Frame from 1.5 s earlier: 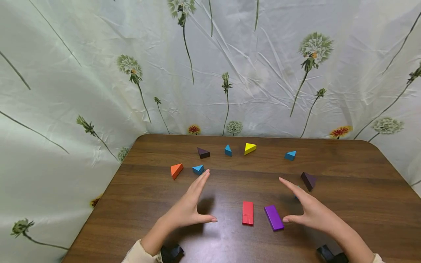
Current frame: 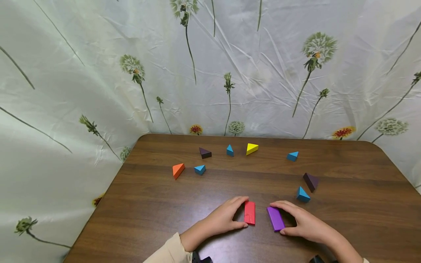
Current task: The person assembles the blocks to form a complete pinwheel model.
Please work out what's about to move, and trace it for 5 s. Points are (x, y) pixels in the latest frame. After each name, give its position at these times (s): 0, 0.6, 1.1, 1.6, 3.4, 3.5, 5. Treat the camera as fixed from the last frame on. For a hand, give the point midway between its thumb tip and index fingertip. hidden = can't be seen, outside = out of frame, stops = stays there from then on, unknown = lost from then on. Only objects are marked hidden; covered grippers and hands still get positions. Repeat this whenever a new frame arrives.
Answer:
red rectangular block: (250, 213) (244, 191) (243, 180) (244, 179) hidden hidden (245, 179)
purple rectangular block: (276, 218) (274, 205) (263, 200) (254, 201) (245, 198) stops
left hand: (247, 212) (241, 191) (240, 179) (241, 179) unknown
right hand: (273, 219) (271, 206) (261, 200) (251, 202) (245, 198) stops

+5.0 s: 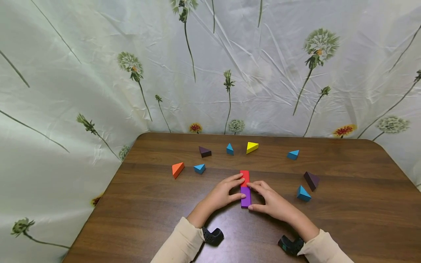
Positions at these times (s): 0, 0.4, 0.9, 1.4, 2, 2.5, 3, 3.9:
small blue triangular block: (303, 194) (303, 194) (303, 194) (303, 194) (303, 193) (303, 193) (298, 183) (276, 166)
right hand: (246, 196) (254, 188) (282, 185) (296, 188) (299, 191) (299, 191) (295, 183) (271, 165)

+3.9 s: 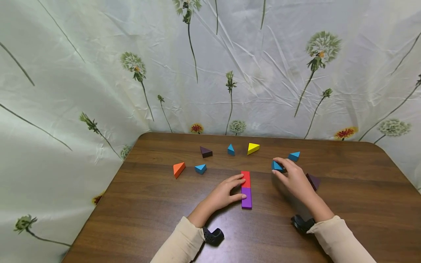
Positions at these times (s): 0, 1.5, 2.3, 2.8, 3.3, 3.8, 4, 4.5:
small blue triangular block: (277, 167) (251, 164) (250, 164) (246, 165) stops
right hand: (272, 166) (246, 163) (249, 165) (246, 167) (243, 167) (243, 168) (243, 168) (246, 160)

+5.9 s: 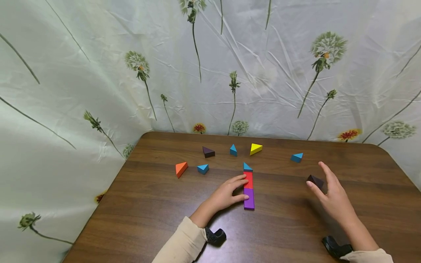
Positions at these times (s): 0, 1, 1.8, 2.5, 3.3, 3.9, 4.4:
dark brown triangular block: (316, 183) (316, 183) (316, 181) (311, 172) (285, 160) (268, 160) (260, 162)
right hand: (315, 172) (318, 184) (319, 182) (313, 175) (286, 162) (270, 161) (262, 163)

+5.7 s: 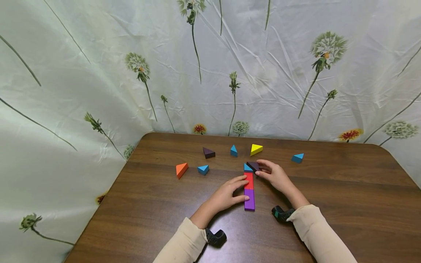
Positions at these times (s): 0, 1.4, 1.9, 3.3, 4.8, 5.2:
right hand: (255, 167) (253, 167) (261, 159) (298, 154) (299, 154) (295, 151)

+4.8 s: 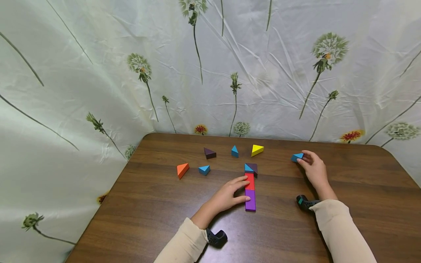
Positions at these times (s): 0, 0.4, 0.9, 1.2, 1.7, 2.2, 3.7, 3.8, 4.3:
small blue triangular block: (298, 157) (294, 153) (285, 150) (278, 150) (266, 151) (258, 154) (253, 159) stops
right hand: (300, 155) (296, 152) (287, 148) (279, 147) (267, 150) (259, 154) (256, 157) (255, 157) (252, 158)

